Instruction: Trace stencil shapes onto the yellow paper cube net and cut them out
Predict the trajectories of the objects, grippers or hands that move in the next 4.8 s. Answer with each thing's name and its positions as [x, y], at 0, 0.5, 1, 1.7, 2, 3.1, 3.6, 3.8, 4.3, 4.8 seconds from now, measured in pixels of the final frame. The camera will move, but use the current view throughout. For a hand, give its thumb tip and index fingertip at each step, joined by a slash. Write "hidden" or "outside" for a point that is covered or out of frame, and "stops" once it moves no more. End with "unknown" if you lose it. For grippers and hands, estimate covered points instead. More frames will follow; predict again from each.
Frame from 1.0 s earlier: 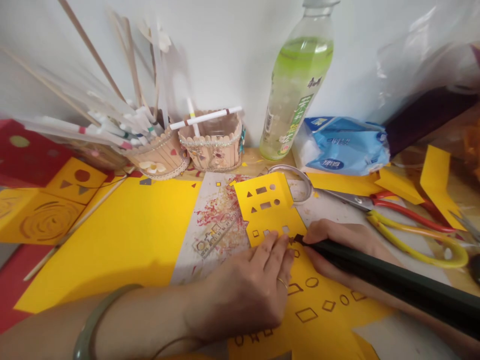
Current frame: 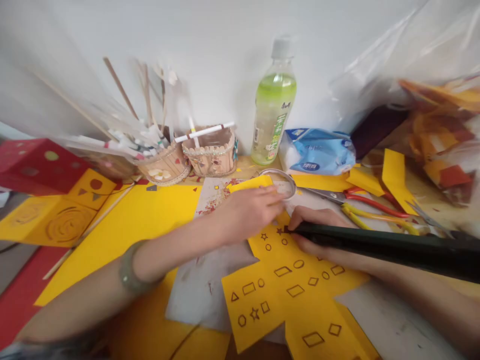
yellow paper cube net with shapes: [287, 264] [309, 261] [300, 246] [302, 216] stops
long black craft knife: [383, 245] [401, 243] [397, 239] [374, 257] [368, 261] [372, 253] [366, 258] [364, 257] [362, 258] [367, 261]
left hand: [271, 214]/[280, 210] [258, 205]/[266, 203] [276, 268]/[275, 246] [278, 258]/[284, 240] stops

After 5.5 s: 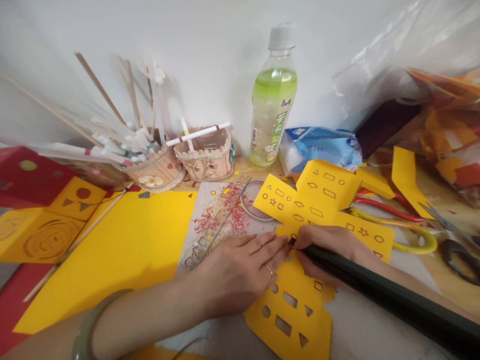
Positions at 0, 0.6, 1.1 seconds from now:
yellow paper cube net with shapes: [303, 225] [303, 225] [321, 270]
long black craft knife: [389, 291] [392, 289] [397, 260]
left hand: [276, 271]/[289, 247] [278, 272]/[288, 248] [264, 247]/[278, 244]
right hand: [302, 252]/[302, 258] [304, 251]/[302, 256] [302, 249]/[298, 249]

